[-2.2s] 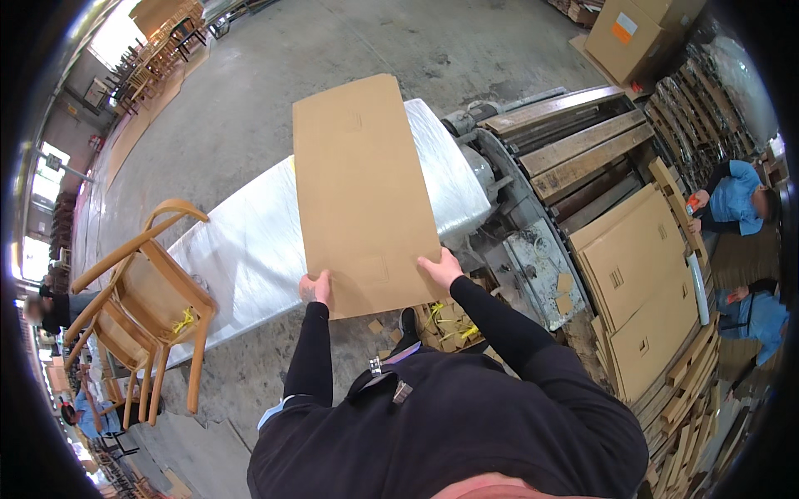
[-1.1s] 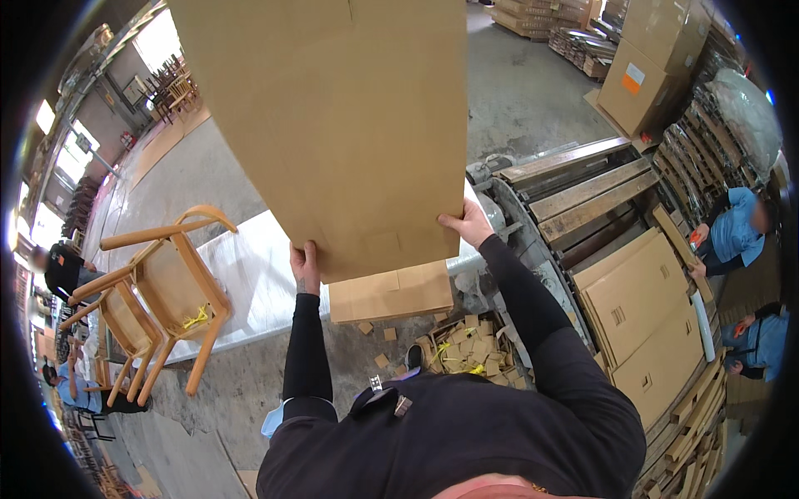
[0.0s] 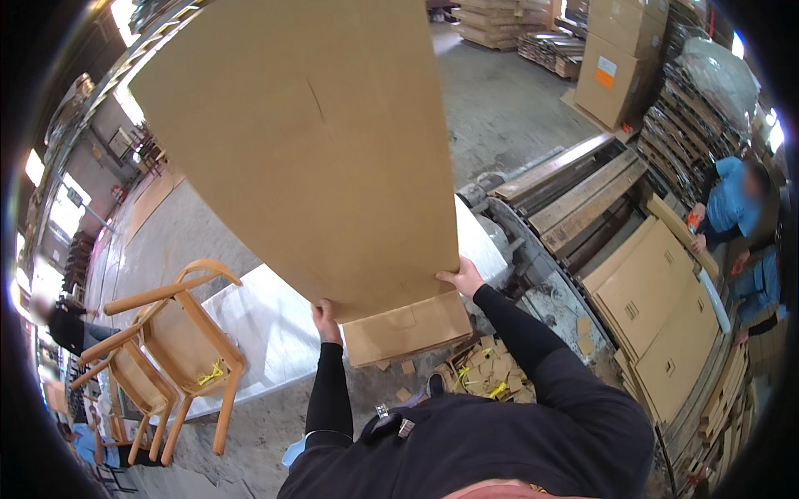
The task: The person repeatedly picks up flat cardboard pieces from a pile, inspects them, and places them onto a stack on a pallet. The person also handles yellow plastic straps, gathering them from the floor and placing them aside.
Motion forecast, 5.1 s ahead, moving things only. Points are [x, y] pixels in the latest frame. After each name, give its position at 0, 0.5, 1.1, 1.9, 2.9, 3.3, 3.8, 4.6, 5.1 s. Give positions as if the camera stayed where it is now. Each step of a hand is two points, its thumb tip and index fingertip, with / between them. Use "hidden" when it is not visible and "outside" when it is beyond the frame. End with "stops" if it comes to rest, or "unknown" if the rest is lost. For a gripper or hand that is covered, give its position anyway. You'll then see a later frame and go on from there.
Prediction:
flat brown cardboard sheet: [331, 162] [492, 243] [543, 319] [485, 367] [481, 370] [491, 360] [482, 372] [499, 363] [477, 371]
left hand: [321, 294]/[322, 288] [405, 261]/[389, 257] [505, 341]/[504, 338] [420, 396]/[411, 381] [419, 397]/[410, 383] [415, 397]/[402, 377] [428, 388]/[420, 381] [431, 376]/[426, 365] [424, 379]/[416, 368]
right hand: [435, 277]/[434, 260] [495, 358]/[493, 343] [537, 367]/[526, 364] [545, 362]/[555, 350] [530, 359]/[536, 362] [549, 353]/[557, 356] [546, 356]/[556, 356] [436, 411]/[445, 372] [553, 307]/[559, 303]

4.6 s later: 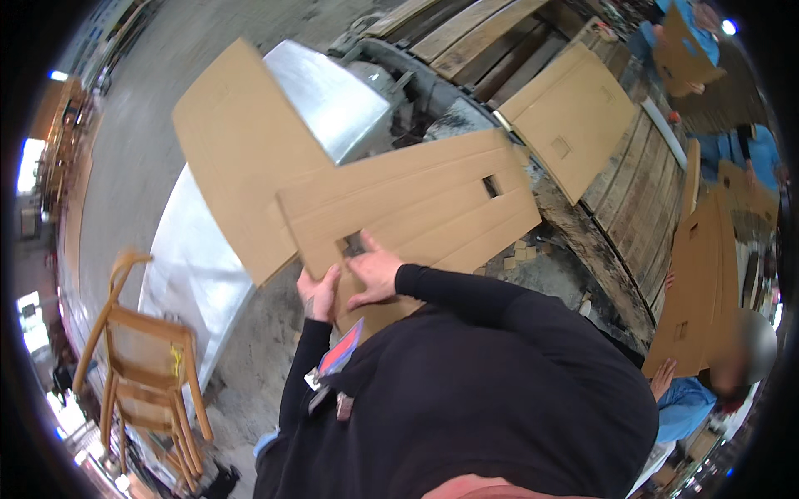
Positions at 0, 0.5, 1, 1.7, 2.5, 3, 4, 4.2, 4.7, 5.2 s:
flat brown cardboard sheet: [418, 218] [396, 237] [411, 229] [401, 195] [623, 157] [583, 122] stops
flat brown cardboard sheet: [250, 156] [250, 156] [250, 156] [250, 156] [250, 156] [250, 156] [248, 163] [263, 149] [460, 147] [446, 191]
left hand: [333, 267]/[324, 255] [325, 274]/[315, 263] [339, 274]/[329, 267] [310, 278]/[305, 256] [596, 205]/[588, 211] [306, 213]/[299, 211] [230, 249]/[234, 265] [232, 245]/[233, 258] [375, 218]/[376, 208] [345, 254]/[335, 240]
right hand: [351, 308]/[349, 255] [465, 140]/[472, 134] [440, 124]/[440, 120] [271, 290]/[271, 285] [568, 273]/[564, 272] [438, 210]/[435, 206] [327, 178]/[334, 181] [351, 184]/[354, 180] [446, 240]/[434, 237] [497, 233]/[492, 234]

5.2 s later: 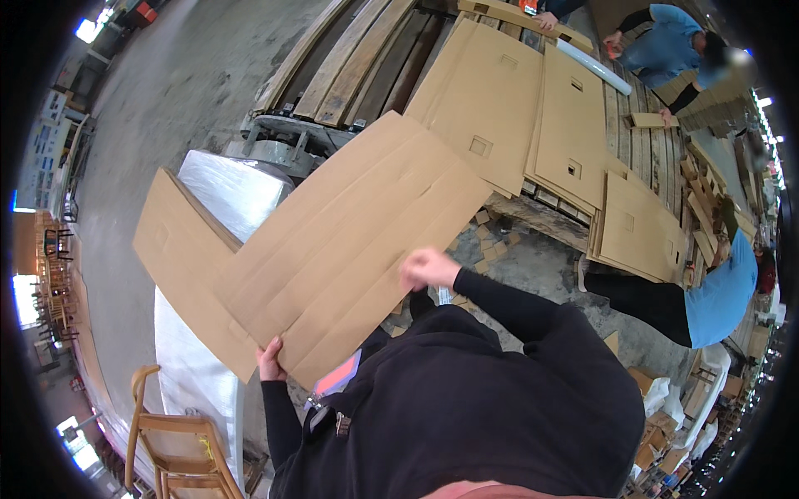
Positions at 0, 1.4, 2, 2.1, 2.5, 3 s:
flat brown cardboard sheet: [350, 247] [331, 279] [332, 278] [335, 278] [312, 281] [318, 286]
left hand: [279, 337]/[272, 326] [278, 373]/[261, 366] [273, 368]/[259, 361] [273, 367]/[260, 360] [249, 373]/[235, 365] [263, 373]/[252, 369]
right hand: [403, 272]/[404, 272] [380, 238]/[393, 229] [438, 225]/[448, 225] [440, 231]/[437, 237] [419, 234]/[411, 237] [385, 232]/[400, 209]

